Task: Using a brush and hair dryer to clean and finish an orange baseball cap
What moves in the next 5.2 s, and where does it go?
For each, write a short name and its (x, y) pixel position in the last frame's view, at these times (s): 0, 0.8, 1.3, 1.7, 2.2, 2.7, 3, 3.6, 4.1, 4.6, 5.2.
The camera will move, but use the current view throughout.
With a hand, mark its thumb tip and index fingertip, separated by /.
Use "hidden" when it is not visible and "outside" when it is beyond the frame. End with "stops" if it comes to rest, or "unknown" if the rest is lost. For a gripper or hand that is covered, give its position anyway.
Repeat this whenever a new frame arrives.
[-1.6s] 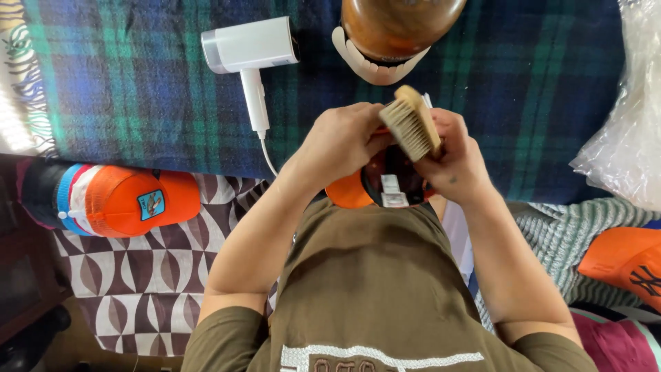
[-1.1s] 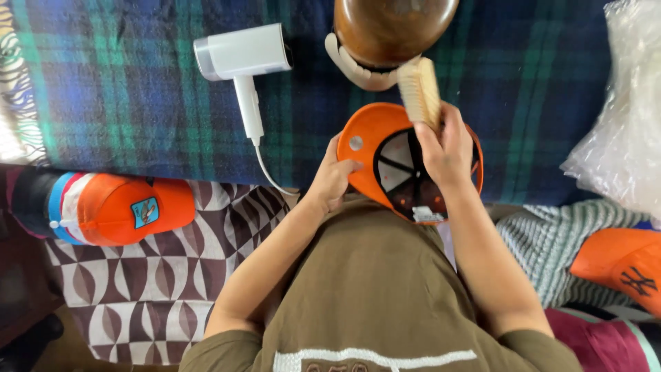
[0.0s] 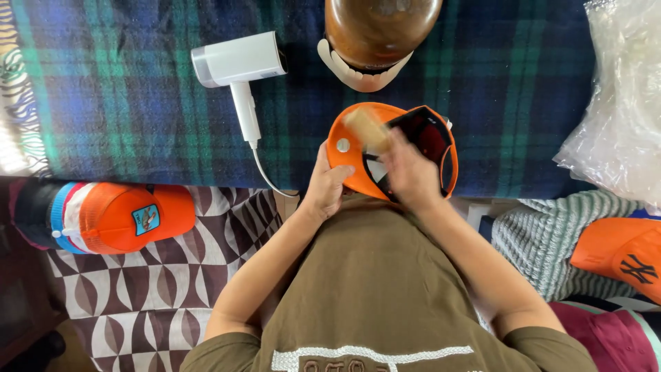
orange baseball cap: (393, 152) (397, 155) (384, 157) (397, 136) (391, 140) (388, 130) (386, 151) (389, 143) (384, 141) (360, 123) (369, 124)
wooden brush: (371, 132) (370, 135) (430, 96) (359, 140) (357, 145) (351, 178) (389, 105) (362, 118) (374, 112) (414, 150) (395, 134)
left hand: (351, 169)/(342, 137) (354, 168)/(346, 139) (343, 157)/(341, 138) (327, 120)/(351, 120) (327, 124)/(339, 115) (325, 123)/(334, 111) (329, 139)/(335, 129) (331, 158)/(337, 143) (332, 168)/(334, 152) (325, 173)/(315, 150) (326, 167)/(323, 149)
right hand: (380, 156)/(390, 130) (379, 159)/(387, 131) (431, 126)/(449, 105) (387, 155)/(381, 146) (377, 169)/(374, 142) (373, 190)/(365, 166) (401, 132)/(410, 105) (378, 141)/(384, 113) (385, 142)/(397, 113) (439, 180)/(436, 155) (409, 168)/(411, 143)

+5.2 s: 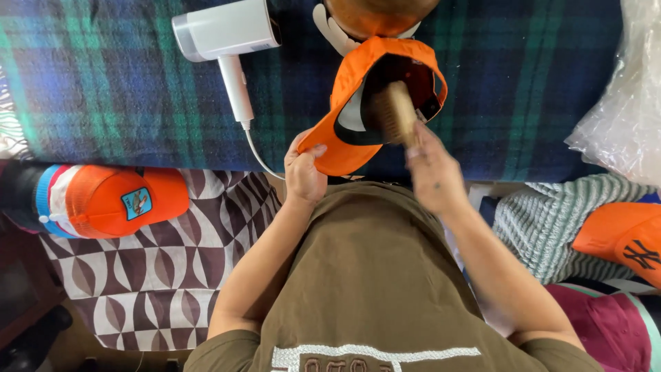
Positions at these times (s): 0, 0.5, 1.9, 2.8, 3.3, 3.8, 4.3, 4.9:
orange baseball cap: (372, 103) (375, 112) (364, 120) (357, 106) (355, 93) (360, 96) (370, 93) (382, 94)
wooden brush: (400, 115) (361, 131) (411, 127) (422, 100) (397, 111) (400, 116) (354, 139) (383, 115)
left hand: (325, 150)/(322, 131) (333, 156)/(332, 138) (314, 147)/(322, 121) (319, 117)/(318, 99) (315, 114)/(308, 96) (323, 115)/(319, 102) (332, 114)/(326, 97) (350, 93)/(358, 55)
right hand: (414, 152)/(416, 125) (380, 153)/(373, 133) (421, 154)/(427, 126) (427, 141)/(442, 126) (407, 145)/(414, 118) (407, 152)/(412, 133) (365, 162)/(363, 145) (402, 137)/(395, 114)

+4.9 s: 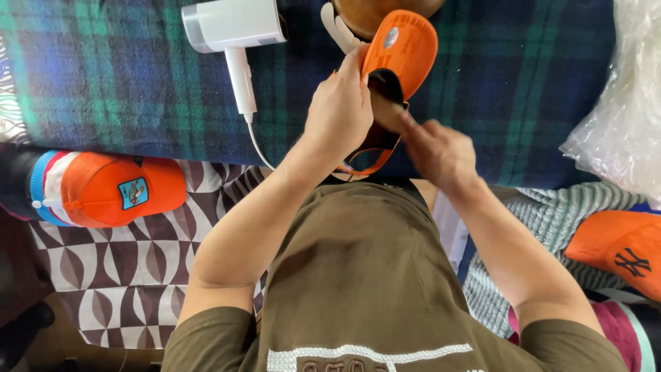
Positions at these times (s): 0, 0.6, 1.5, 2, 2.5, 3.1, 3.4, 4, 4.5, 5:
orange baseball cap: (390, 88) (388, 99) (380, 83) (385, 100) (381, 90) (366, 94) (366, 91) (344, 102) (379, 133) (392, 118)
wooden brush: (388, 113) (362, 163) (403, 144) (377, 142) (380, 139) (407, 119) (414, 115) (424, 134) (434, 52) (450, 12)
left hand: (359, 85)/(369, 48) (359, 86)/(366, 59) (342, 76)/(344, 50) (349, 89)/(353, 63) (338, 89)/(337, 64) (322, 108)/(308, 85) (322, 105)/(309, 85) (300, 111)/(287, 96) (324, 147)/(316, 127) (343, 126)/(347, 128)
right hand: (406, 134)/(401, 111) (388, 177)/(374, 158) (425, 166)/(421, 148) (410, 170)/(402, 144) (410, 162)/(408, 156) (409, 154)/(413, 136) (430, 150)/(432, 127) (451, 169)/(449, 138) (440, 102)/(454, 86) (451, 48)/(468, 39)

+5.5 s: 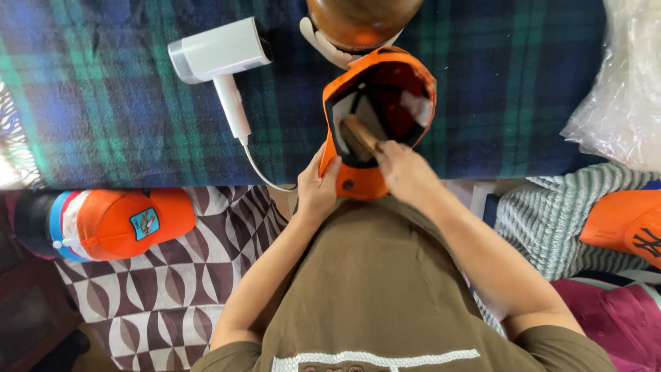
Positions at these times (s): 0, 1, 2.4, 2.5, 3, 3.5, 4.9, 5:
orange baseball cap: (376, 121) (371, 120) (371, 136) (375, 134) (366, 137) (365, 140) (354, 75) (342, 77)
wooden brush: (364, 137) (370, 117) (412, 114) (367, 145) (378, 133) (417, 129) (343, 142) (370, 132)
left hand: (339, 153)/(329, 136) (327, 156)/(323, 138) (326, 155)/(321, 139) (329, 155)/(325, 138) (328, 158)/(323, 138) (327, 146)/(325, 124) (313, 112)/(296, 87) (300, 113)/(282, 88)
right hand: (379, 161)/(379, 156) (392, 145)/(393, 134) (428, 135)/(433, 129) (390, 166)/(391, 156) (401, 153)/(408, 151) (435, 154)/(442, 141) (357, 167)/(358, 144) (390, 159)/(385, 148)

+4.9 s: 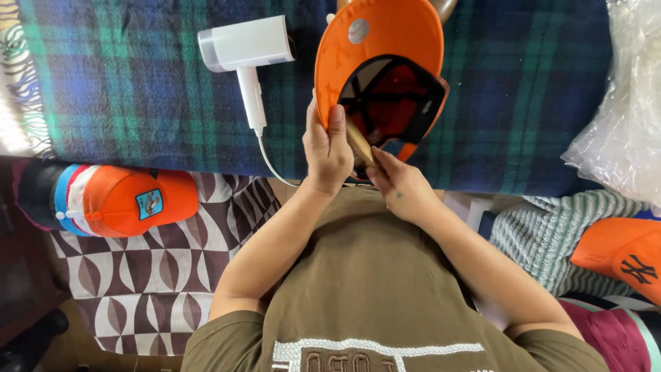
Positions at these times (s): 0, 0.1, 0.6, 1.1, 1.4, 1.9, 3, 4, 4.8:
orange baseball cap: (380, 81) (369, 81) (380, 88) (395, 100) (384, 110) (391, 106) (376, 92) (380, 102) (391, 152)
wooden brush: (358, 144) (385, 137) (397, 114) (380, 131) (377, 119) (377, 161) (394, 128) (373, 184) (364, 93)
left hand: (337, 111)/(324, 85) (325, 110)/(312, 84) (336, 99)/(328, 72) (352, 89)/(352, 65) (351, 78)/(358, 54) (349, 92)/(354, 62) (324, 126)/(308, 103) (331, 92)/(318, 54) (341, 165)/(300, 124)
right hand: (370, 169)/(372, 148) (401, 165)/(398, 154) (406, 154)/(414, 132) (403, 156)/(395, 132) (409, 145)/(398, 119) (404, 181)/(390, 159) (406, 156)/(410, 142) (405, 203)/(394, 181) (417, 117)/(424, 103)

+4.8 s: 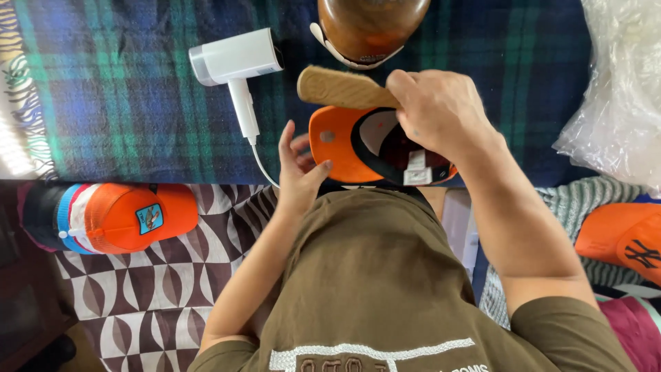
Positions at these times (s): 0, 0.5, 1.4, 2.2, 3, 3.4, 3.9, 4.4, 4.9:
orange baseball cap: (380, 147) (378, 116) (379, 123) (364, 127) (365, 132) (370, 116) (374, 123) (343, 116) (360, 96)
wooden brush: (348, 90) (447, 82) (382, 133) (401, 131) (401, 141) (399, 132) (392, 120) (426, 120) (451, 40)
left hand: (332, 163)/(290, 126) (333, 141)/(334, 132) (337, 156)/(335, 145) (326, 144)/(323, 132) (330, 130)/(335, 111) (329, 135)/(337, 114) (332, 138)/(340, 116) (321, 115)/(316, 114) (317, 132)/(306, 86)
right hand: (402, 110)/(407, 95) (454, 131)/(454, 130) (399, 159)/(403, 147) (426, 157)/(425, 151) (426, 156)/(432, 145) (415, 156)/(417, 141) (408, 153)/(410, 134) (427, 151)/(443, 148) (410, 86)/(434, 79)

